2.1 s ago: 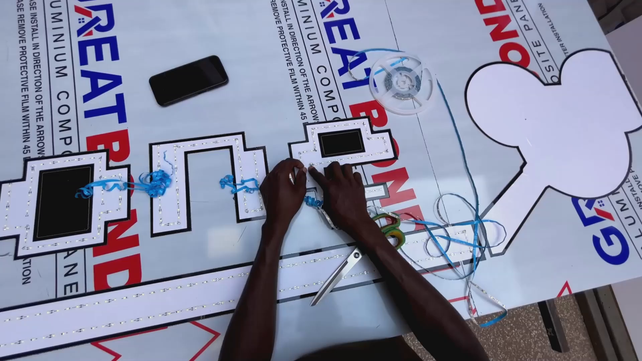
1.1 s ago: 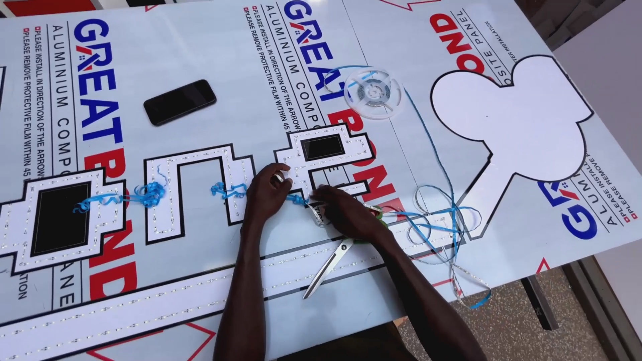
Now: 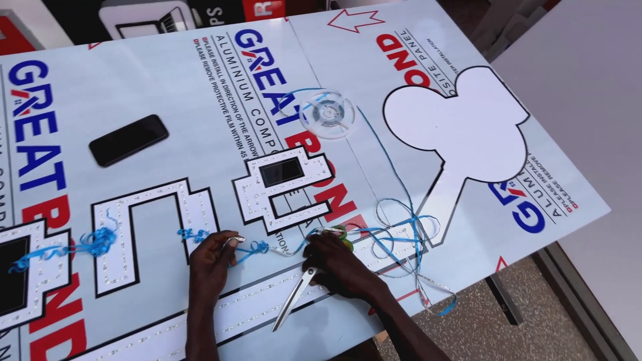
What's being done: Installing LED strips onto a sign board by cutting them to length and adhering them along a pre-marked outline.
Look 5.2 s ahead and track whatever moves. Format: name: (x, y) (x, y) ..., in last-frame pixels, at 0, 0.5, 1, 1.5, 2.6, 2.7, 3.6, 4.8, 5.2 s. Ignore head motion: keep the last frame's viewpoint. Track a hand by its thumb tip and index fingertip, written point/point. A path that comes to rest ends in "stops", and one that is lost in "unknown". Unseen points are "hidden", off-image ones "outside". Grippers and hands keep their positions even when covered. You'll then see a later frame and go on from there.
green-handled scissors: (312, 271) (314, 270) (366, 250) (473, 215) (429, 197) (408, 189) (348, 194) stops
LED strip with blue backing: (259, 247) (266, 254) (296, 261) (377, 256) (181, 200) (199, 215) (423, 198) (535, 191) (489, 200)
left hand: (234, 241)/(238, 234) (253, 240)/(253, 228) (254, 249)/(271, 260) (373, 272)/(373, 274) (171, 219)/(160, 226) (220, 225)/(212, 224) (396, 210)/(398, 208) (522, 205)/(517, 199) (466, 206)/(469, 204)
right hand: (313, 281)/(301, 271) (315, 276)/(311, 264) (372, 261)/(371, 250) (478, 223)/(478, 216) (428, 190)/(424, 184) (405, 181)/(402, 173) (492, 172)/(487, 174) (533, 205)/(522, 183) (501, 196)/(491, 201)

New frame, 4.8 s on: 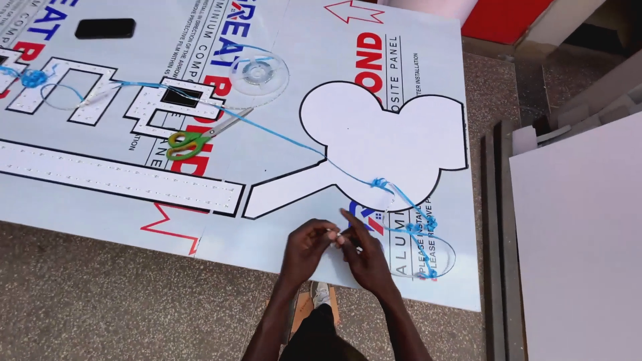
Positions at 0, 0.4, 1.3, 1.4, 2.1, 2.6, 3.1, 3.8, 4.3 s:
LED strip with blue backing: (356, 229) (311, 212) (308, 207) (307, 206) (284, 219) (346, 183) (351, 182) (324, 181) (305, 204)
left hand: (334, 233)/(336, 227) (279, 203)/(281, 201) (258, 211)/(257, 208) (257, 212)/(257, 209) (267, 222)/(270, 216) (324, 218)/(313, 193) (315, 197)/(298, 174) (244, 210)/(242, 203) (236, 208)/(237, 203)
right hand: (342, 240)/(343, 210) (330, 219)/(318, 217) (330, 189)/(321, 178) (338, 194)/(326, 174) (283, 217)/(276, 219) (345, 182)/(337, 189) (353, 187)/(344, 192) (302, 170)/(296, 181) (266, 191)/(268, 202)

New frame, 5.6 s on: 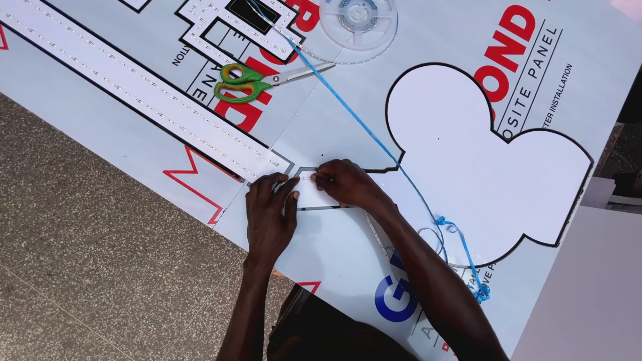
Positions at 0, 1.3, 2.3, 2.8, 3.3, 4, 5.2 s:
LED strip with blue backing: (369, 221) (367, 180) (375, 178) (374, 179) (380, 176) (415, 182) (442, 183)
left hand: (294, 192)/(298, 180) (309, 195)/(306, 178) (309, 196)/(306, 177) (338, 202)/(319, 175) (396, 213)/(375, 181) (396, 213)/(385, 183) (402, 211)/(396, 179)
right hand: (318, 179)/(318, 191) (383, 181)/(381, 187) (389, 176)/(392, 187) (386, 176)/(392, 186) (383, 175)/(391, 187) (430, 186)/(424, 193) (465, 192)/(463, 174)

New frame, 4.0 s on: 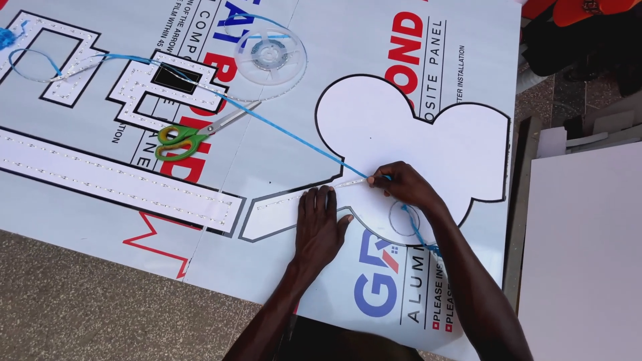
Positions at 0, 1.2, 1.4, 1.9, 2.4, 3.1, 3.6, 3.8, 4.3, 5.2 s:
LED strip with blue backing: (359, 182) (382, 175) (359, 181) (361, 182) (350, 178) (349, 173) (348, 165) (347, 166) (349, 169) (356, 162)
left hand: (351, 214)/(334, 191) (356, 211)/(343, 185) (355, 206)/(344, 186) (345, 184)/(348, 185) (338, 180)/(342, 176) (340, 189)/(349, 187) (344, 182)/(344, 172) (344, 182)/(342, 171) (341, 191)/(347, 189) (346, 193)/(349, 179)
right hand: (374, 181)/(372, 189) (404, 177)/(397, 162) (370, 183)/(362, 179) (371, 185)/(364, 181) (361, 175)/(353, 171) (356, 171)/(351, 169) (357, 170)/(352, 169) (358, 170)/(353, 169) (357, 169)/(351, 167) (361, 165)/(358, 162)

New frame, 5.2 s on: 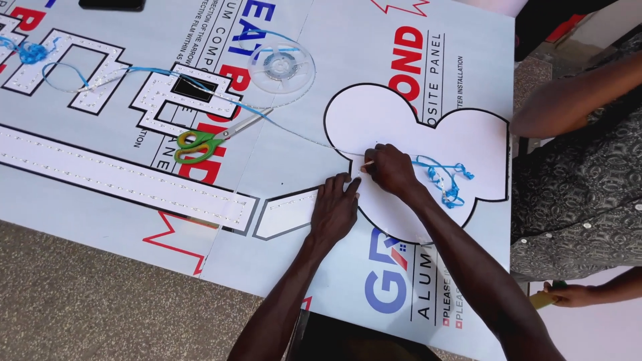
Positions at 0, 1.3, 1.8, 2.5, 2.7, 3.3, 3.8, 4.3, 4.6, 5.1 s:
LED strip with blue backing: (365, 165) (370, 166) (366, 174) (370, 165) (369, 156) (356, 142) (359, 145) (360, 142) (362, 142) (356, 142)
left hand: (355, 195)/(358, 181) (356, 165)/(360, 150) (358, 162)/(360, 165) (364, 152)/(365, 156) (364, 149)/(367, 150) (359, 144)/(362, 145) (360, 144)/(359, 149) stops
right hand: (370, 169)/(366, 166) (385, 195)/(384, 174) (367, 207)/(391, 187) (353, 193)/(353, 189) (353, 190)/(353, 184) (376, 126)/(375, 111) (355, 194)/(354, 174) (355, 191)/(356, 171) (358, 179)/(359, 168) (359, 165)/(357, 163)

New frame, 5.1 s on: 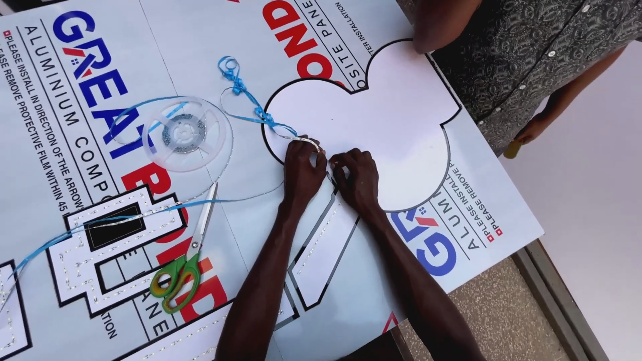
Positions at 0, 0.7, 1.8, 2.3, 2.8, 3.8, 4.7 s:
LED strip with blue backing: (317, 147) (310, 153) (301, 156) (293, 156) (306, 148) (303, 157) (297, 157)
left hand: (323, 151)/(322, 155) (314, 154)/(312, 159) (297, 153)/(294, 160) (296, 157)/(292, 165) (309, 148)/(307, 159) (298, 150)/(295, 157) (296, 158)/(294, 164)

